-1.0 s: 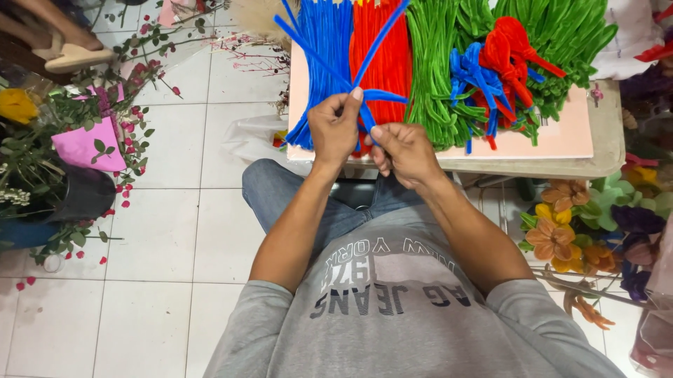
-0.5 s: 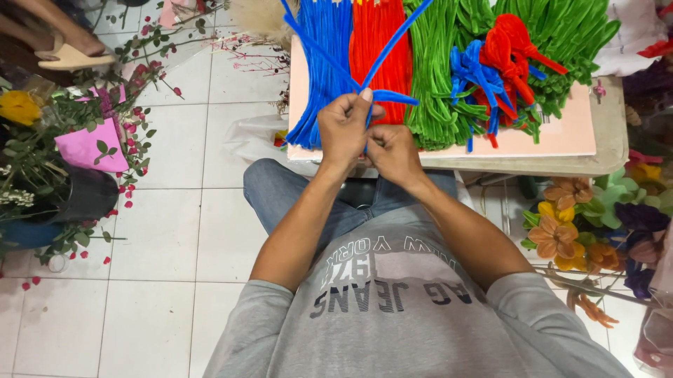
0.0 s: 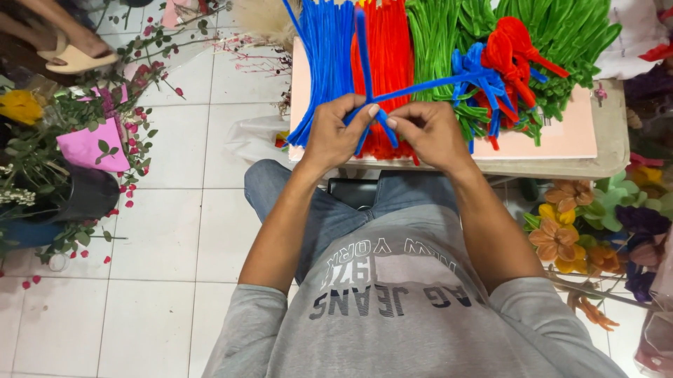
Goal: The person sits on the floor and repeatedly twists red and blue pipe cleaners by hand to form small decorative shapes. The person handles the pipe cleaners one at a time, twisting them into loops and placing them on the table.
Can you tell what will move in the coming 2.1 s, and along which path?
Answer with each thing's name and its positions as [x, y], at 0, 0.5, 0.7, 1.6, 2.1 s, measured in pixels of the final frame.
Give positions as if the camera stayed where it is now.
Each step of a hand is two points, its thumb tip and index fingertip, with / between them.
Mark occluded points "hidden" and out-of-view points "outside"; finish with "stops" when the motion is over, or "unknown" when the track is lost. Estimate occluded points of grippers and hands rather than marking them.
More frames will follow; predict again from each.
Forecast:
left hand: [375, 107]/[377, 114] [371, 99]/[372, 102] [371, 94]/[372, 99] [372, 95]/[370, 100] [365, 111]/[363, 111]
right hand: [390, 123]/[385, 119] [379, 131]/[383, 125] [372, 130]/[376, 124] [367, 128]/[366, 129] [381, 123]/[379, 126]

